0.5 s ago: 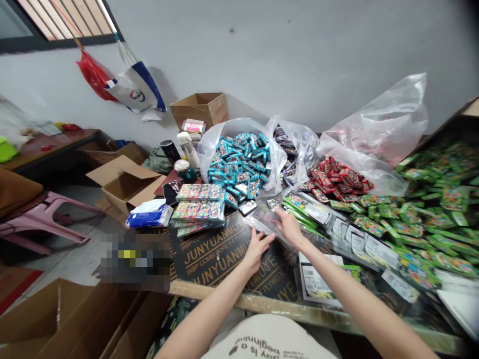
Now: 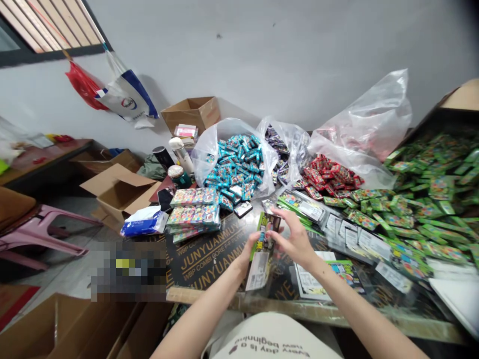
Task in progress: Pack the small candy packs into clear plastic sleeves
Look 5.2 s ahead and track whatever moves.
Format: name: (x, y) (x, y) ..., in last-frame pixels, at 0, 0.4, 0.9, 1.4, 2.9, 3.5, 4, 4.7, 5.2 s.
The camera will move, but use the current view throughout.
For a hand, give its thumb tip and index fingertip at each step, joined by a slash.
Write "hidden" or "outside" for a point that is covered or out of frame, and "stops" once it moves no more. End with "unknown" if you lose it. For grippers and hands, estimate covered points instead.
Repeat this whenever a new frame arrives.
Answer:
clear sleeve with green and black print: (261, 253) (260, 257) (257, 266) (263, 257) (271, 262) (274, 262) (275, 266) (254, 256) (253, 269)
left hand: (259, 231)/(277, 235) (262, 232)/(279, 236) (275, 255)/(279, 247) (263, 241)/(263, 252) (263, 229)/(265, 225) (273, 237)/(270, 234) (275, 245)/(278, 248) (196, 231)/(199, 231) (177, 225)/(185, 225)
right hand: (272, 232)/(272, 213) (274, 228)/(276, 214) (274, 254)/(270, 239) (270, 238)/(267, 237) (286, 231)/(280, 228) (283, 235)/(280, 231) (286, 241)/(282, 240) (264, 247)/(259, 244) (247, 198)/(241, 180)

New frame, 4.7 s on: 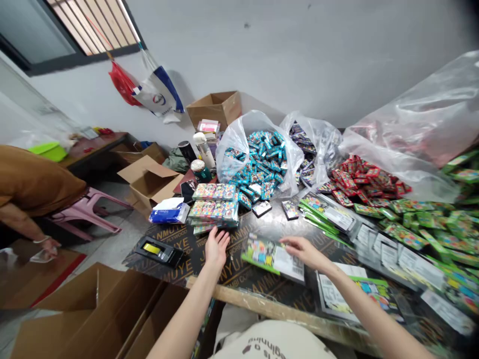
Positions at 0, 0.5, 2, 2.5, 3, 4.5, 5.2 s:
clear sleeve with green and black print: (273, 258) (271, 271) (267, 260) (260, 255) (261, 247) (268, 253) (270, 253)
dark purple candy pack: (290, 209) (290, 209) (290, 209) (290, 208) (300, 238) hidden hidden
red candy pack: hidden hidden hidden hidden hidden (350, 192) (312, 239)
left hand: (216, 226)/(219, 225) (199, 217)/(206, 217) (276, 277)/(280, 236) (270, 272)/(274, 233) (275, 260)/(269, 222) (283, 267)/(285, 232) (300, 255)/(293, 236)
right hand: (285, 251)/(280, 246) (267, 197)/(262, 177) (307, 280)/(297, 247) (295, 220)/(288, 202) (302, 254)/(295, 221) (344, 192)/(350, 187) (313, 252)/(312, 228)

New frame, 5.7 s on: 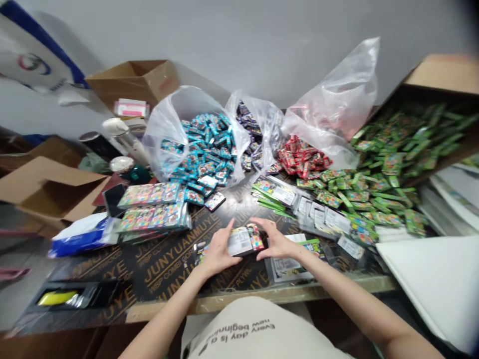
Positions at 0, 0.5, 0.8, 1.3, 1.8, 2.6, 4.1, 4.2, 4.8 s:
clear sleeve with green and black print: (231, 245) (224, 248) (223, 251) (223, 249) (228, 247) (251, 262) (255, 266) stops
green candy pack: hidden hidden (280, 210) (258, 233) (252, 238) hidden hidden hidden hidden
left hand: (238, 257)/(233, 219) (237, 255)/(238, 225) (258, 230)/(254, 219) (243, 261)/(234, 223) (241, 261)/(231, 220) (241, 232)/(243, 225) (252, 237)/(261, 235) stops
right hand: (258, 259)/(253, 223) (331, 195)/(333, 183) (285, 210)/(291, 189) (260, 245)/(258, 221) (256, 251)/(253, 216) (258, 226)/(257, 216) (297, 237)/(295, 238) (296, 236)/(295, 236) (300, 229)/(301, 232)

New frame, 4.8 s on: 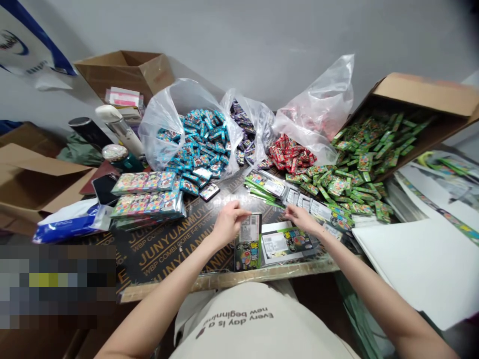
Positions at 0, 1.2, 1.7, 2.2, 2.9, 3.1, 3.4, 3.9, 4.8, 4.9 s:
clear sleeve with green and black print: (249, 241) (226, 241) (222, 232) (231, 243) stops
left hand: (245, 216)/(252, 216) (220, 224)/(221, 211) (242, 243)/(250, 226) (232, 220)/(233, 213) (228, 220)/(226, 219) (227, 224)/(228, 224) (226, 226)/(226, 225) (228, 224)/(230, 220) stops
right hand: (287, 214)/(288, 217) (290, 215)/(289, 215) (289, 220)/(288, 224) (271, 204)/(272, 207) (236, 213)/(235, 192) (238, 216)/(233, 199) (238, 214)/(241, 186) (237, 217)/(243, 189) stops

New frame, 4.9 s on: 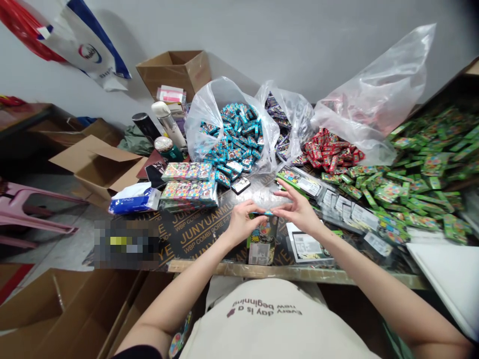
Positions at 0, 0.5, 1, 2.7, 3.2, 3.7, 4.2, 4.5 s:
clear sleeve with green and black print: (262, 238) (262, 239) (261, 238) (192, 189) stops
white sticker sheet: (296, 227) (296, 227) (296, 227) (291, 224) (278, 249) (267, 241) (281, 232) (295, 242)
left hand: (267, 218)/(267, 214) (267, 217)/(267, 215) (259, 216)/(261, 216) (284, 227)/(276, 218) (269, 239)/(266, 238) (267, 242)/(267, 232) (271, 226)/(270, 227) (280, 229)/(276, 230)
right hand: (275, 212)/(281, 180) (280, 217)/(280, 192) (265, 209)/(261, 178) (305, 238)/(308, 222) unknown

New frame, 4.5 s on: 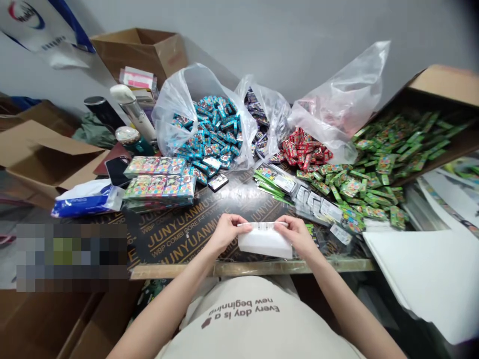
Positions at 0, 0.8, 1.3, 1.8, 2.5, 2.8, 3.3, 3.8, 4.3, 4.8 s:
white sticker sheet: (265, 239) (301, 226) (289, 214) (288, 219) stops
clear sleeve with green and black print: hidden hidden (277, 177) (277, 177) (271, 176) (272, 178) (243, 204) (239, 222) (234, 230) (247, 223)
left hand: (253, 227)/(250, 228) (282, 217)/(276, 217) (279, 214)/(277, 208) (290, 260)/(287, 231) (235, 177)/(225, 164) (248, 193)/(244, 181) (242, 191)/(256, 190) (246, 226)/(252, 207) (239, 213)/(243, 210) (240, 218)/(256, 216)
right hand: (275, 224)/(275, 228) (325, 218)/(320, 211) (291, 226)/(292, 219) (303, 173)/(313, 163) (275, 182)/(281, 168) (274, 185)/(278, 183) (255, 200)/(252, 193) (248, 226)/(248, 214) (248, 206)/(245, 200) (256, 189)/(263, 178)

